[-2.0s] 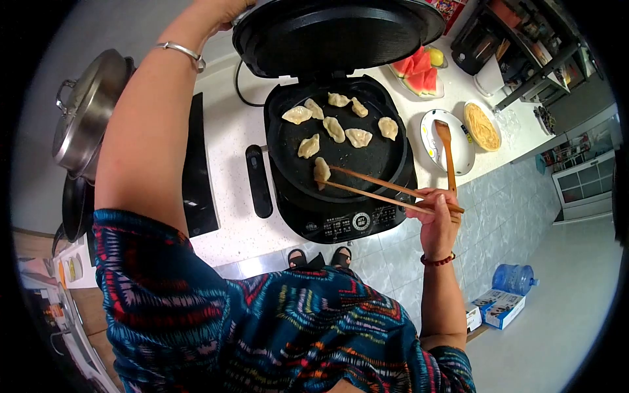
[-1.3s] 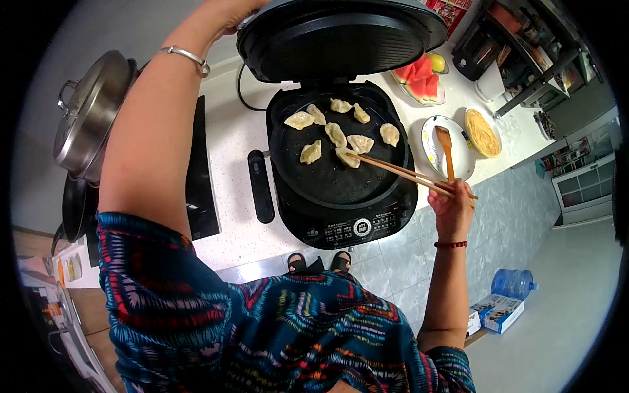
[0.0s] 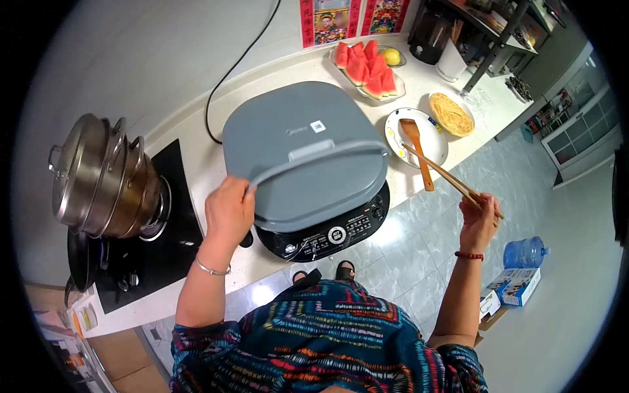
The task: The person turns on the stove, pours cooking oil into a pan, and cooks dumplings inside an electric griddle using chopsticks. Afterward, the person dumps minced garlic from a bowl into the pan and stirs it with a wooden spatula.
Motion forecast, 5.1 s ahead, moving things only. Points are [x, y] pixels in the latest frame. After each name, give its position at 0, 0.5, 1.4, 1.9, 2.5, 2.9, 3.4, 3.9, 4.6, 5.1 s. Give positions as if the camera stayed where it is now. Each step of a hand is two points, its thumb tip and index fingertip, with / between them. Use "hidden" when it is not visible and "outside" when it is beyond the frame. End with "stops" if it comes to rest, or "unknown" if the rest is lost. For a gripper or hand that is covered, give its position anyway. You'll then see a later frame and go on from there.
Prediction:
wooden chopsticks: [452, 180] [418, 133] [403, 132] [359, 200] [331, 233] stops
black wok with long handle: [82, 257] [82, 257] [82, 257] [82, 257] [82, 257] [82, 257] [86, 249] [82, 256] [63, 251] [60, 253]
left hand: [251, 191]/[246, 190] [258, 213]/[256, 206] [248, 247]/[248, 227] [177, 329]/[174, 321] [117, 352]/[117, 356] [78, 317]/[68, 312] [71, 303]/[67, 297] [74, 313]/[79, 313] [66, 318]/[69, 315] [71, 326]/[73, 321]
right hand: [492, 198]/[483, 196] [417, 160]/[416, 153] [403, 146]/[402, 145] [376, 225]/[366, 209] [150, 324]/[144, 322] [117, 306]/[114, 304] [120, 326]/[117, 324] [124, 345]/[122, 342] [130, 353]/[129, 350] [133, 352]/[131, 350]

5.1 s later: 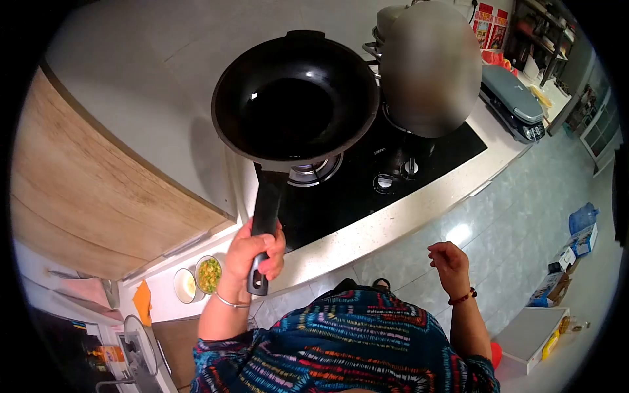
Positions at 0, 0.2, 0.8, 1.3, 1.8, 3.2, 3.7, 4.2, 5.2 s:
black wok with long handle: [295, 100] [288, 106] [297, 127] [294, 129] [295, 131] [300, 131] stops
wooden spatula: hidden hidden hidden hidden hidden hidden [543, 112] [543, 112] [553, 102]
left hand: [269, 239]/[278, 227] [249, 204]/[260, 206] [251, 223]/[268, 218] [260, 219]/[269, 215] [247, 223]/[258, 220] [251, 224]/[276, 229] [457, 185]/[462, 199] [509, 145]/[510, 156] [532, 187]/[531, 193]
right hand: [433, 253]/[431, 251] [435, 255]/[432, 253] [431, 253]/[428, 249] [426, 255]/[423, 252] [420, 250]/[415, 247] [476, 262]/[473, 256] [547, 209]/[546, 205] [564, 156]/[564, 150] [555, 120]/[555, 116]

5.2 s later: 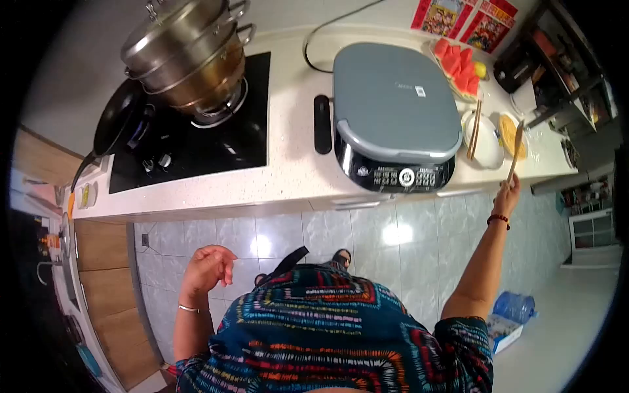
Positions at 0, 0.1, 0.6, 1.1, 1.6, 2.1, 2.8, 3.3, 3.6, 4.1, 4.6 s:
wooden spatula: [516, 152] [525, 158] [150, 151] [80, 158] [71, 163] [70, 179] [92, 155] [105, 161] [89, 144] [84, 123] [79, 128]
small white bowl: [81, 197] [81, 197] [81, 197] [81, 197] [81, 199] [68, 201] [74, 121] [99, 106] [92, 107] [91, 111] [89, 106]
minced garlic: [82, 199] [82, 199] [82, 199] [82, 199] [85, 199] [72, 201] [71, 122] [105, 131] stops
left hand: [220, 254]/[234, 260] [202, 259]/[215, 265] [119, 275]/[128, 276] [88, 249]/[92, 247] [81, 205]/[85, 207] [70, 210]/[74, 206] [71, 127]/[68, 120] [98, 116]/[91, 104] [82, 108]/[91, 104] [81, 112]/[90, 107] [78, 108]/[87, 101]
right hand: [504, 181]/[510, 175] [504, 185]/[513, 178] [174, 207]/[177, 185] [88, 180]/[85, 168] [77, 190]/[78, 179] [74, 199]/[76, 188] [97, 191]/[101, 180] [108, 200]/[113, 189] [94, 179]/[94, 167] [86, 143]/[90, 135] [82, 145]/[81, 136]

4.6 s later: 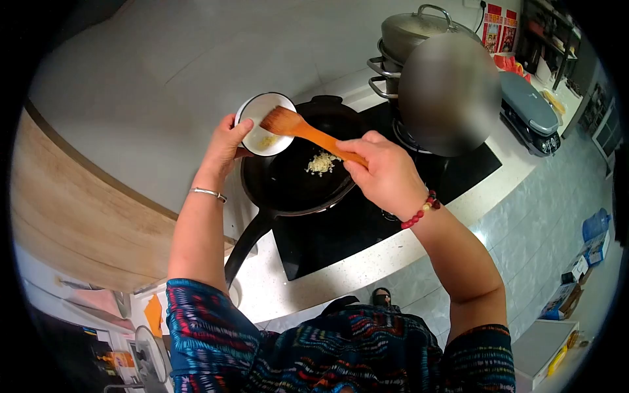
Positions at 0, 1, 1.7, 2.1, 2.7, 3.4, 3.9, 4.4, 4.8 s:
small white bowl: [266, 124] [272, 118] [283, 106] [281, 102] [268, 109] [269, 114] [272, 119] [262, 121] [264, 121]
left hand: [251, 118]/[250, 119] [262, 110]/[256, 111] [287, 120]/[262, 90] [285, 117]/[260, 86] [270, 103]/[250, 101] [270, 103]/[253, 109] [281, 116]/[249, 111] [274, 116]/[241, 115] [274, 115]/[242, 112]
right hand: [354, 163]/[345, 145] [343, 170]/[340, 156] [341, 153]/[337, 141] [341, 147]/[334, 134] [341, 154]/[333, 140] [338, 150]/[330, 143] [334, 153]/[330, 147] [347, 158]/[339, 151] [351, 160]/[345, 153]

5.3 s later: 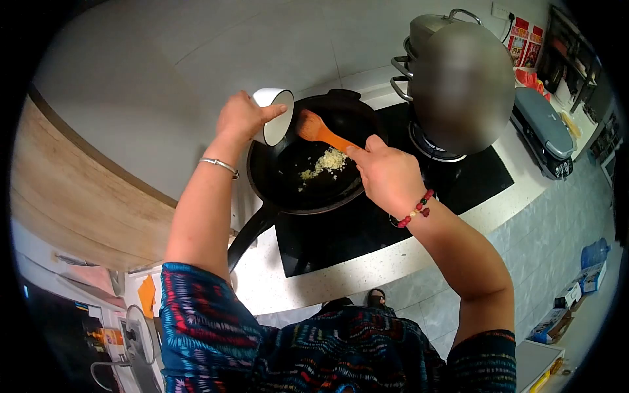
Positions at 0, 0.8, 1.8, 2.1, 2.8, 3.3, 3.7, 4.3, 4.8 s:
wooden spatula: [335, 140] [339, 150] [347, 142] [336, 153] [315, 163] [340, 171] [353, 152] [339, 151] [344, 163]
small white bowl: [271, 115] [265, 106] [144, 291] [165, 303] [181, 294] stops
minced garlic: [330, 161] [330, 161] [309, 171] [299, 170] [298, 168] [292, 168] [300, 164] [294, 164] [293, 165]
left hand: [282, 109]/[253, 109] [261, 94]/[246, 107] [138, 306]/[148, 296] [165, 312]/[174, 308] [180, 302]/[188, 303] [180, 299]/[190, 304] [169, 308]/[172, 310] [200, 294]/[191, 287] [267, 273]/[265, 276]
right hand: [368, 166]/[357, 153] [374, 172]/[368, 163] [368, 140]/[366, 132] [362, 152]/[356, 142] [333, 167]/[337, 159] [361, 172]/[363, 164] [373, 154]/[373, 145] [362, 152]/[359, 143] [370, 161]/[366, 153]

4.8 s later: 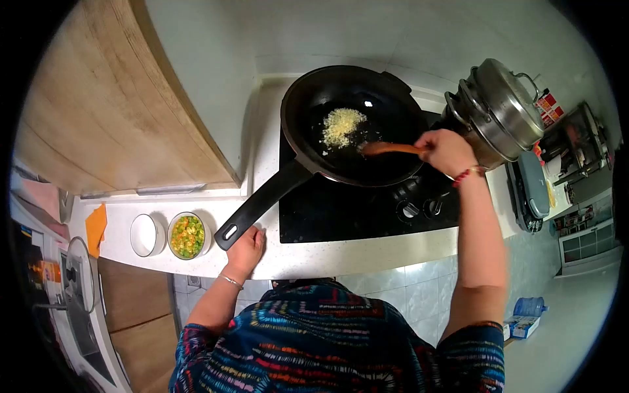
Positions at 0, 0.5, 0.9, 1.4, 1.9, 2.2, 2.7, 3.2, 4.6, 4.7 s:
wooden spatula: [396, 147] [385, 134] [374, 145] [390, 157] [395, 142] [402, 133] [401, 150] [355, 152] [363, 156] [362, 154]
right hand: [423, 156]/[420, 147] [410, 146]/[408, 137] [395, 156]/[394, 151] [412, 162]/[410, 161] [423, 152]/[421, 145] [429, 143]/[427, 138] [422, 154]/[418, 149] [384, 167]/[379, 164] [389, 164]/[387, 161] [387, 164]/[384, 161]

